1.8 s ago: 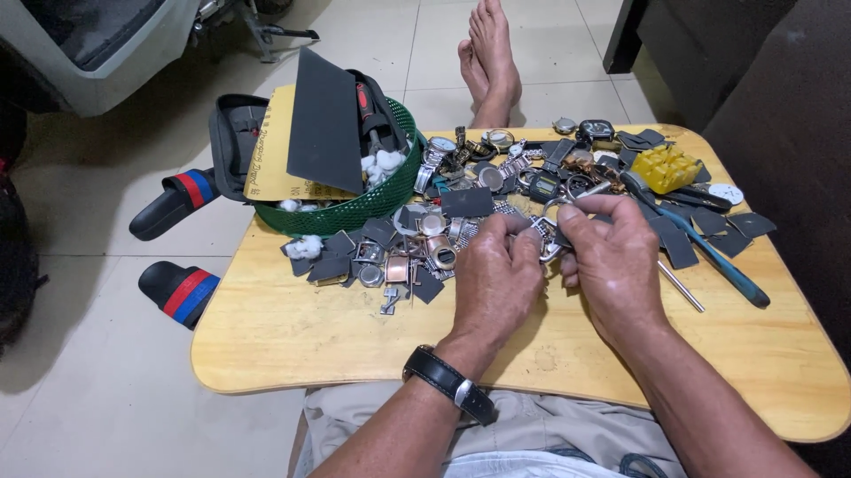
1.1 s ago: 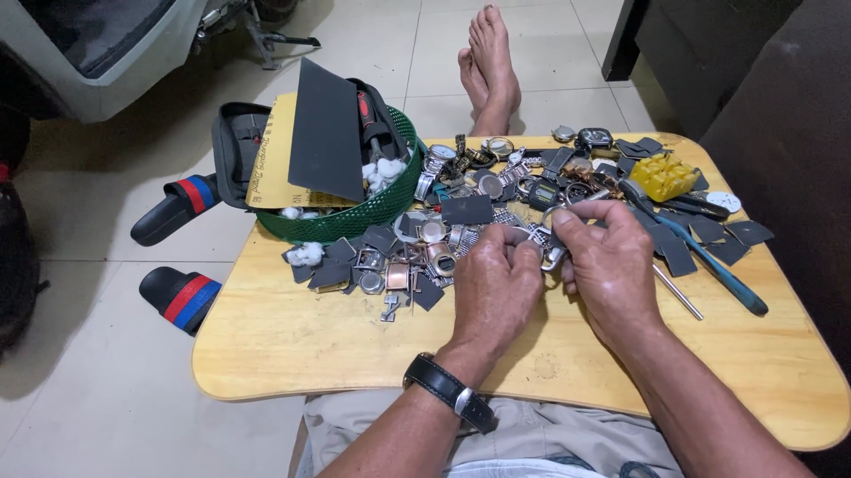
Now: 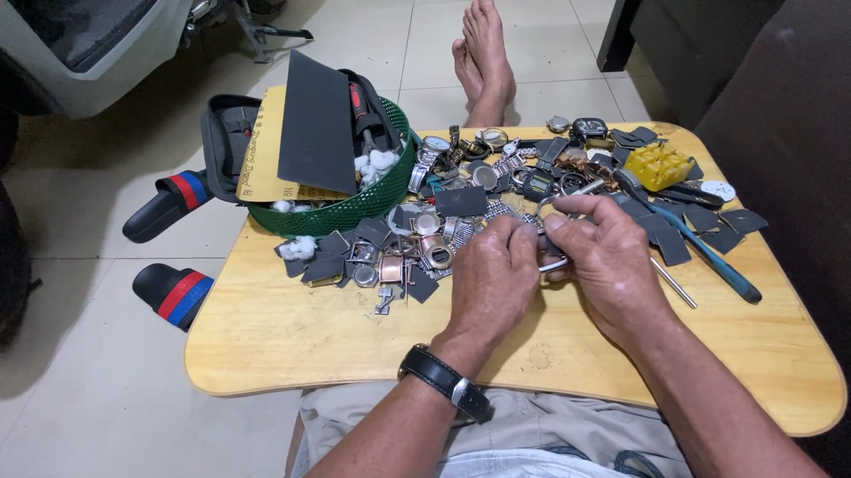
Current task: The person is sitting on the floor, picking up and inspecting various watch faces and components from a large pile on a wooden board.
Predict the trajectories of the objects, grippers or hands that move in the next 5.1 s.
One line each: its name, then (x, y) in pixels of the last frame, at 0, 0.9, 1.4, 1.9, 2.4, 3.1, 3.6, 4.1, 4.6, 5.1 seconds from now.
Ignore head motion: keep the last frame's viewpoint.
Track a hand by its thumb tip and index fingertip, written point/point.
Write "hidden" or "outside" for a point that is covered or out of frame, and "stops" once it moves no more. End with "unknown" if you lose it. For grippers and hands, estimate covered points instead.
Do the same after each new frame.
silver rectangular watch case: (548, 252) (532, 239) (535, 238) (539, 244) (550, 252) (545, 251) (544, 254) (554, 253) (551, 250) (533, 239)
left hand: (525, 231)/(535, 239) (505, 229)/(515, 229) (512, 231)/(521, 230) (516, 228)/(532, 230) (523, 228)/(538, 237) (524, 233)/(523, 214) (522, 234)/(523, 217) (531, 238)/(537, 231) (523, 239)/(526, 226) (509, 230)/(511, 214)

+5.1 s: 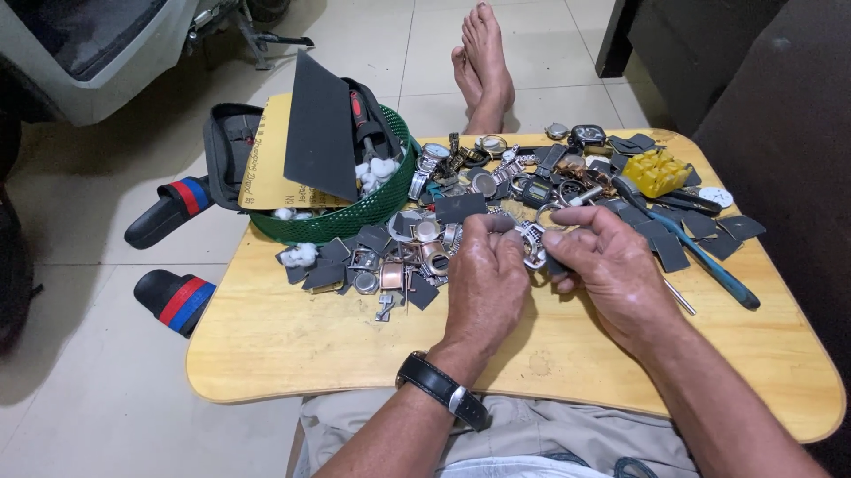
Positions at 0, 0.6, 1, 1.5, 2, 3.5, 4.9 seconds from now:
silver rectangular watch case: (532, 247) (551, 262) (552, 264) (550, 259) (547, 267) (548, 263) (547, 257)
left hand: (508, 239)/(510, 223) (533, 245)/(543, 245) (529, 238)/(532, 232) (525, 244)/(529, 235) (520, 235)/(523, 229) (522, 244)/(530, 236) (524, 248)/(525, 233)

